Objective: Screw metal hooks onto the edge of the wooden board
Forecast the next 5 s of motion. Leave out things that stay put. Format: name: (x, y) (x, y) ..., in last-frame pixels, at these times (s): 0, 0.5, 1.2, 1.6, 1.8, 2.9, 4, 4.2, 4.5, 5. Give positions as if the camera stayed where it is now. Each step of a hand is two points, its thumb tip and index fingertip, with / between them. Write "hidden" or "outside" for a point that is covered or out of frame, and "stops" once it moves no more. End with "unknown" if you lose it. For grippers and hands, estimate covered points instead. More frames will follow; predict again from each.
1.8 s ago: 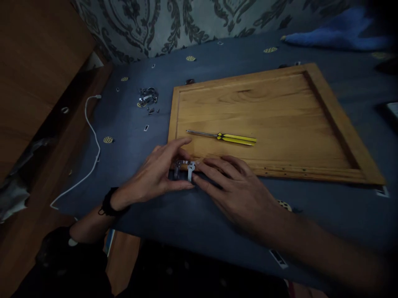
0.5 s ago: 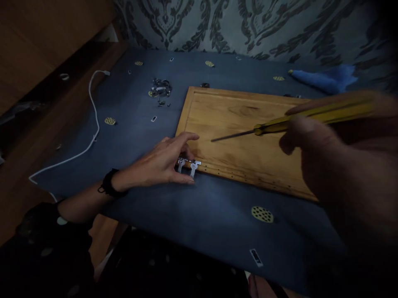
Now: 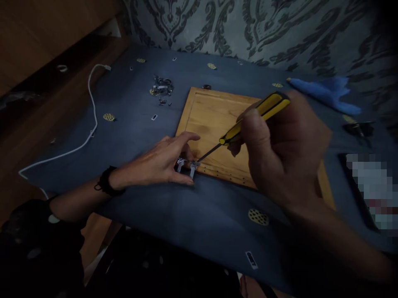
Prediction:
yellow and black screwdriver: (246, 126) (236, 128) (232, 126) (223, 129) (226, 129) (229, 124) (241, 121) (241, 121) (250, 117) (237, 121)
left hand: (196, 186)/(201, 141) (198, 187)/(202, 142) (197, 187)/(202, 143) (198, 186)/(201, 145) (199, 186)/(199, 153) (198, 184)/(201, 141) stops
right hand: (242, 109)/(247, 130) (232, 112)/(235, 130) (216, 122)/(222, 121) (206, 135)/(212, 136) (199, 135)/(216, 131) (201, 136)/(211, 133) (209, 127)/(223, 130) (209, 129)/(227, 132) (214, 124)/(230, 125) (210, 127)/(218, 132)

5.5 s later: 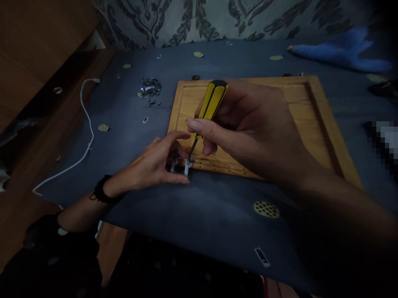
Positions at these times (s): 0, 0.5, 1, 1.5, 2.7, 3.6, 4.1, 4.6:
yellow and black screwdriver: (207, 112) (209, 112) (196, 118) (199, 120) (202, 116) (203, 117) (211, 109) (209, 111)
right hand: (175, 125)/(197, 127) (174, 125)/(196, 126) (182, 130)/(201, 139) (182, 136)/(199, 140) (176, 130)/(204, 134) (181, 133)/(185, 132) (172, 123)/(205, 121) (174, 125)/(203, 123)

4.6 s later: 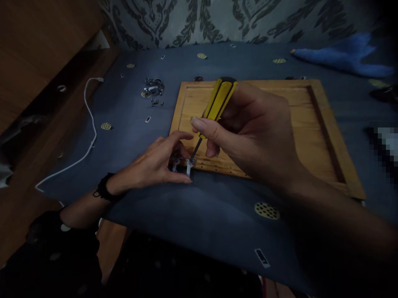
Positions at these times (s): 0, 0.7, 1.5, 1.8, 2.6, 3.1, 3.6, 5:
yellow and black screwdriver: (215, 111) (205, 112) (221, 104) (227, 101) (210, 117) hidden hidden (208, 120)
right hand: (180, 124)/(208, 124) (183, 129)/(195, 128) unknown

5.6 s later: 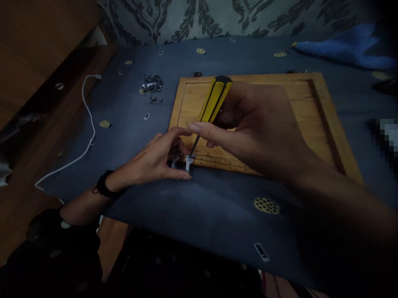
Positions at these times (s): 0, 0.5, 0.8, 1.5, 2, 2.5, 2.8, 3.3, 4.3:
yellow and black screwdriver: (212, 108) (202, 117) (208, 117) (213, 112) (205, 116) (206, 115) (212, 112) (216, 109) (209, 118)
left hand: (195, 180)/(192, 136) (196, 177)/(192, 144) (197, 178)/(193, 144) (195, 180)/(193, 137) (195, 177)/(192, 142) (195, 177)/(192, 139) (194, 178)/(194, 138) (195, 178)/(197, 138) (152, 115)/(156, 114)
right hand: (178, 126)/(200, 123) (184, 137)/(191, 132) (182, 134)/(194, 134) (184, 122)/(203, 125) (182, 131)/(191, 132) (187, 126)/(192, 131) (189, 124)/(196, 131) (191, 123)/(198, 138) (193, 122)/(202, 140)

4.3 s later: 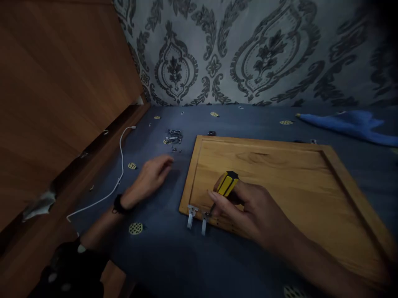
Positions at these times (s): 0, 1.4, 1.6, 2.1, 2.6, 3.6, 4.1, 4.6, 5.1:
yellow and black screwdriver: (224, 189) (220, 190) (221, 188) (221, 188) (221, 187) (221, 187) (221, 184) (219, 182) (218, 182)
small metal screw: hidden hidden hidden hidden hidden (175, 154) (196, 207) (207, 217) (209, 219)
left hand: (173, 167)/(176, 165) (168, 152)/(170, 153) (168, 151)/(169, 153) (170, 151)/(171, 150) (169, 150)/(172, 151) (172, 157)/(173, 156) (196, 206)/(195, 202) (209, 221)/(212, 214) (212, 222)/(211, 216)
right hand: (210, 191)/(218, 206) (207, 193)/(216, 203) (206, 193)/(215, 203) (208, 193)/(217, 206) (206, 193)/(218, 204) (206, 193)/(220, 204) (204, 191)/(211, 199) (202, 190)/(209, 195) (205, 190)/(209, 194)

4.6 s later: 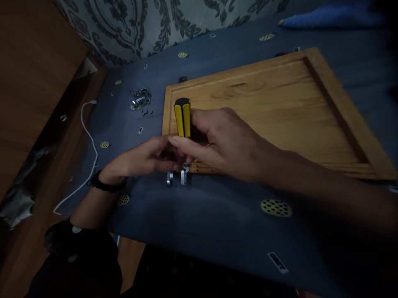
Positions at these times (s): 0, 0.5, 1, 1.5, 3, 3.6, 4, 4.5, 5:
yellow and black screwdriver: (183, 123) (183, 123) (181, 123) (180, 124) (192, 113) (190, 121) (193, 114) (188, 121) (190, 118)
left hand: (185, 169)/(188, 162) (188, 169)/(187, 164) (188, 168)/(186, 162) (189, 168)/(185, 163) (192, 188)/(178, 145) stops
right hand: (166, 138)/(178, 143) (169, 137)/(177, 142) (169, 137)/(175, 140) (169, 139)/(175, 141) (166, 130)/(178, 137) (165, 137)/(178, 143) (167, 131)/(178, 138) (168, 139)/(176, 143) (168, 137)/(176, 141)

